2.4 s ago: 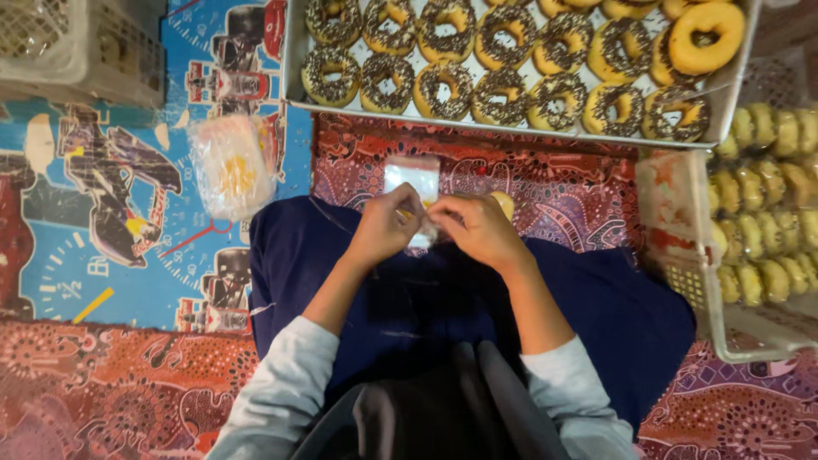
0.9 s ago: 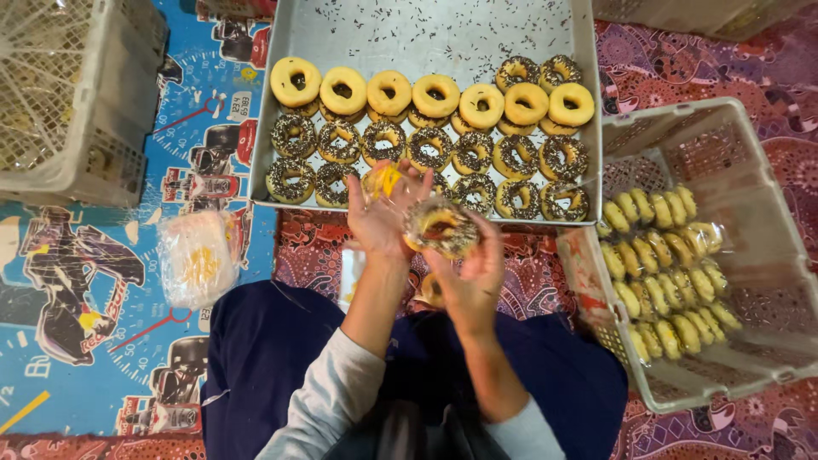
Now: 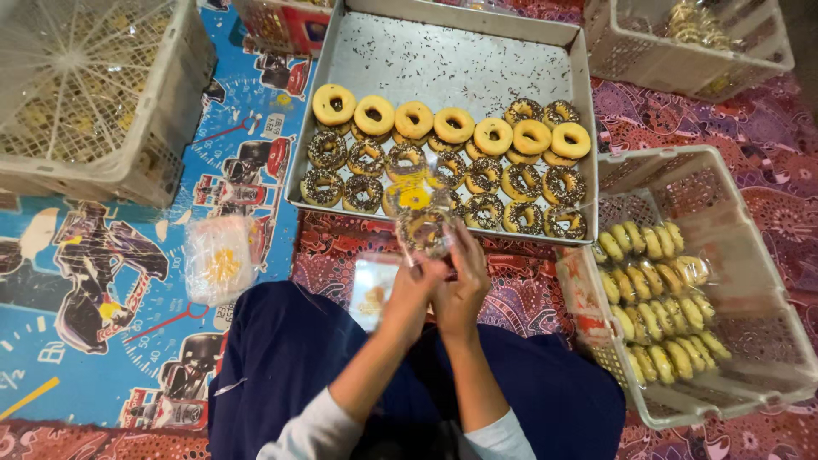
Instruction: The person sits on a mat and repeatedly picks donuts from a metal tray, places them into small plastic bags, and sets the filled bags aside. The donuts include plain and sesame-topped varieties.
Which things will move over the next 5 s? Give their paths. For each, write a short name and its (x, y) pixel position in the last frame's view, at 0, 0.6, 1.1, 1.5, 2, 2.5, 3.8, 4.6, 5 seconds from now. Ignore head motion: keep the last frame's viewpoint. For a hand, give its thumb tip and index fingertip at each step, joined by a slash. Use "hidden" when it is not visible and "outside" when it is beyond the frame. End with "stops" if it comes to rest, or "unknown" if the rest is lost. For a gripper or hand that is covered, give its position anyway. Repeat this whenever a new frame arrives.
chocolate sprinkle donut: (423, 231) (347, 291) (313, 360) (387, 330) (422, 325) (293, 392) (291, 361) (453, 285) (447, 290)
clear bag with yellow logo: (418, 211) (343, 288) (313, 357) (392, 334) (427, 325) (295, 382) (291, 358) (453, 285) (447, 290)
left hand: (430, 257)/(415, 228) (371, 327)/(367, 313) (311, 425)/(300, 359) (352, 377)/(367, 333) (418, 329)/(413, 323) (281, 345)/(284, 338) (262, 344)/(272, 345) (378, 265)/(382, 251) (389, 272)/(384, 250)
right hand: (422, 257)/(445, 227) (381, 304)/(375, 282) (330, 327)/(322, 327) (427, 291)/(419, 297) (462, 326)/(482, 305) (301, 388)/(299, 347) (307, 328)/(300, 329) (464, 275)/(468, 266) (398, 263)/(402, 254)

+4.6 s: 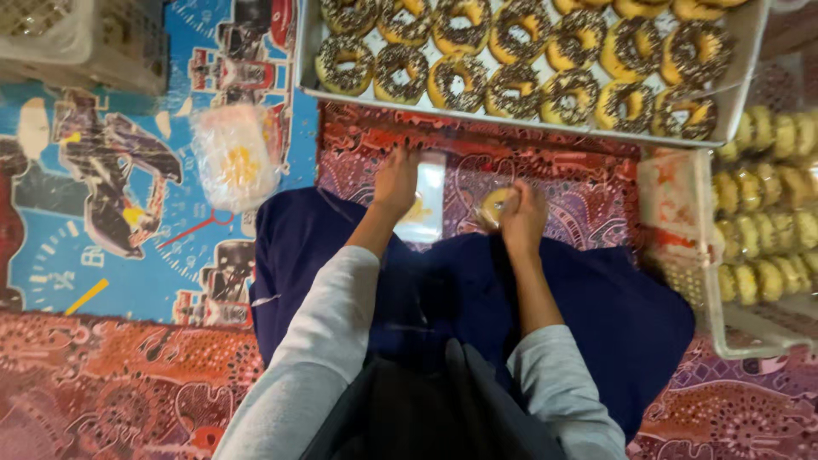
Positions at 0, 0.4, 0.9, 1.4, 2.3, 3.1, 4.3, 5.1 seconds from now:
chocolate sprinkle donut: (400, 74) (400, 74) (400, 74) (400, 70) (357, 177) (311, 258) (322, 293) (301, 280)
clear bag with yellow logo: (419, 198) (423, 196) (416, 179) (315, 147) (340, 156) (329, 250) (320, 280) (303, 277)
left hand: (409, 177)/(414, 159) (424, 193)/(420, 165) (409, 209)/(381, 178) (258, 125)/(271, 117) (321, 148)/(328, 121) (327, 273)/(323, 267) (264, 273)/(291, 266) (279, 299)/(285, 306)
right hand: (513, 192)/(519, 181) (436, 179)/(441, 167) (411, 212)/(412, 173) (433, 87)/(392, 34) (354, 202)/(353, 153) (361, 268)/(357, 237) (332, 271)/(320, 263) (326, 307)/(329, 283)

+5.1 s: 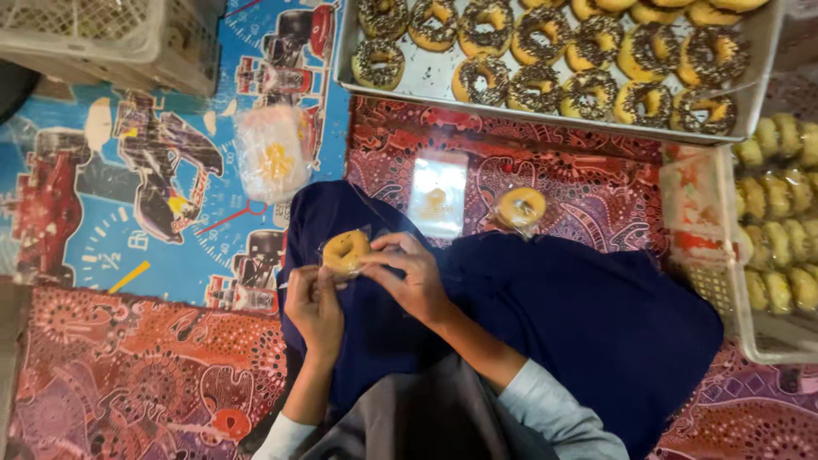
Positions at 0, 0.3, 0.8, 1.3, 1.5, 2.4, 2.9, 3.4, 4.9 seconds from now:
donut in clear wrapper: hidden hidden (535, 213) (561, 198) (655, 184) hidden hidden hidden hidden
chocolate sprinkle donut: (345, 252) (375, 254) (535, 205) (565, 191) (660, 177) hidden hidden hidden hidden
clear bag with yellow logo: (345, 252) (375, 254) (532, 205) (567, 188) (662, 175) hidden hidden hidden hidden
chocolate sprinkle donut: (377, 64) (377, 64) (377, 64) (377, 64) (377, 64) (377, 64) (377, 64) (377, 64) (387, 119)
clear bag with yellow logo: hidden hidden hidden hidden hidden (457, 179) (464, 165) (415, 118) (364, 103)
left hand: (324, 268)/(329, 276) (356, 271)/(353, 279) (499, 197)/(486, 182) (555, 188)/(546, 178) (606, 189)/(603, 165) (451, 163)/(448, 158) (456, 152)/(443, 111) (407, 133)/(380, 103) (405, 155)/(340, 129)
right hand: (368, 276)/(372, 254) (416, 254)/(417, 250) (545, 201)/(540, 203) (567, 189)/(583, 177) (674, 184)/(680, 161) (711, 121)/(702, 113) (476, 155)/(478, 137) (425, 164)/(415, 135) (397, 152)/(398, 97)

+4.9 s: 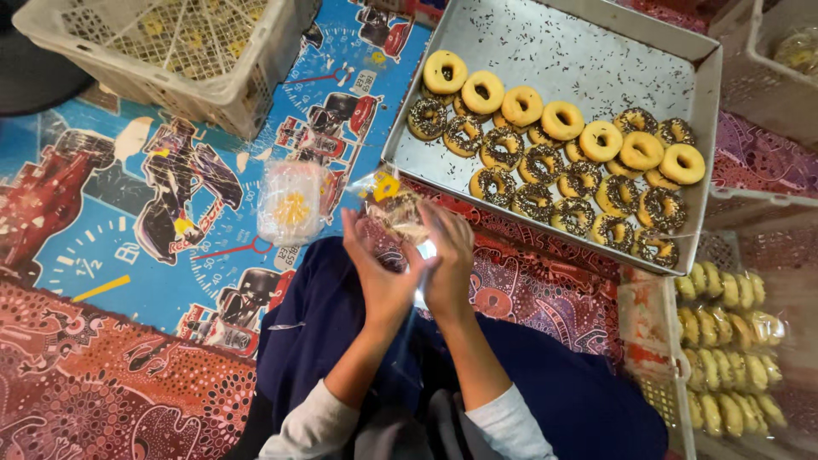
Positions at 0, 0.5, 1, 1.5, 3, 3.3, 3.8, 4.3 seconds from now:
chocolate sprinkle donut: (403, 215) (397, 236) (369, 298) (330, 319) (360, 313) (460, 293) (483, 300) (483, 300)
clear bag with yellow logo: (392, 201) (390, 226) (366, 294) (328, 313) (361, 310) (460, 293) (483, 300) (483, 300)
clear bag with yellow logo: hidden hidden hidden hidden hidden hidden (437, 274) (449, 259)
left hand: (416, 248)/(366, 215) (403, 288)/(403, 261) (366, 309)/(366, 304) (319, 298)/(326, 297) (337, 324)/(335, 330) (435, 289)/(433, 276) (440, 261)/(445, 258) (432, 237)/(427, 218)
right hand: (406, 242)/(419, 201) (410, 267)/(422, 226) (390, 299)/(393, 283) (338, 313)/(334, 298) (392, 322)/(392, 318) (476, 289)/(465, 287) (498, 260)/(522, 248) (464, 254)/(467, 238)

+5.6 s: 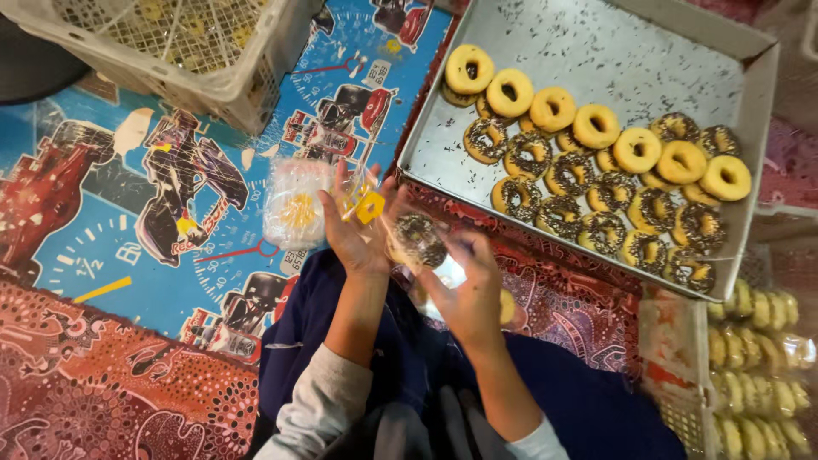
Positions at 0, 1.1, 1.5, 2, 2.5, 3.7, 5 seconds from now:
chocolate sprinkle donut: (417, 240) (364, 335) (376, 337) (358, 348) (365, 350) (511, 316) (524, 317)
clear bag with yellow logo: (374, 208) (363, 332) (379, 332) (363, 342) (366, 343) (512, 316) (524, 317)
clear bag with yellow logo: hidden hidden hidden hidden hidden (454, 287) (447, 232)
left hand: (330, 193)/(372, 170) (351, 305)/(358, 295) (363, 316)/(374, 304) (350, 324)/(357, 312) (335, 324)/(351, 321) (451, 243)/(453, 237) (447, 264)/(431, 239)
right hand: (417, 263)/(434, 220) (370, 331)/(363, 315) (414, 291)/(414, 269) (428, 317)/(428, 294) (390, 329)/(377, 316) (525, 301)/(530, 295) (459, 266)/(465, 235)

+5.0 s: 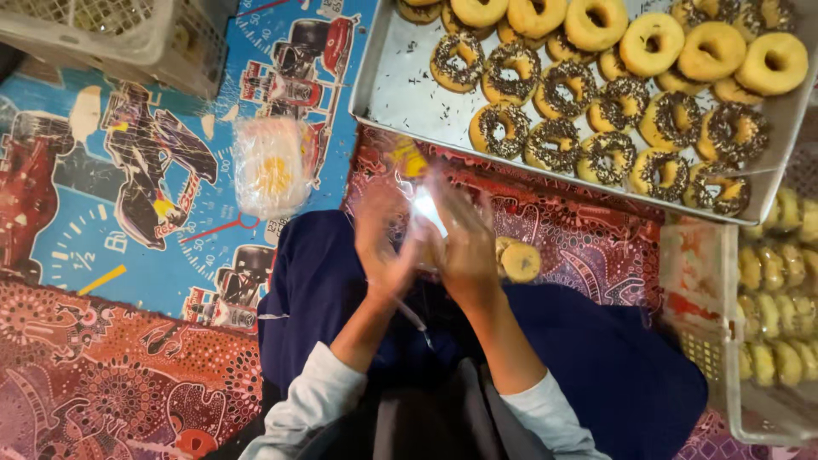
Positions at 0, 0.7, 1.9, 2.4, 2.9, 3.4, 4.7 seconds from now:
chocolate sprinkle donut: (458, 61) (458, 61) (360, 206) (390, 195) (414, 193) (397, 238) (438, 79)
clear bag with yellow logo: (414, 179) (348, 170) (343, 167) (370, 170) (403, 187) (384, 237) (168, 133)
left hand: (411, 220)/(386, 194) (327, 161)/(336, 130) (312, 149)/(296, 124) (355, 187)/(335, 150) (422, 284)/(410, 262) (355, 267)/(337, 242) (446, 223)/(448, 207)
right hand: (426, 219)/(430, 182) (361, 206)/(354, 186) (352, 241)/(348, 189) (374, 236)/(376, 186) (403, 231)/(420, 181) (400, 276)/(403, 225) (459, 210)/(464, 193)

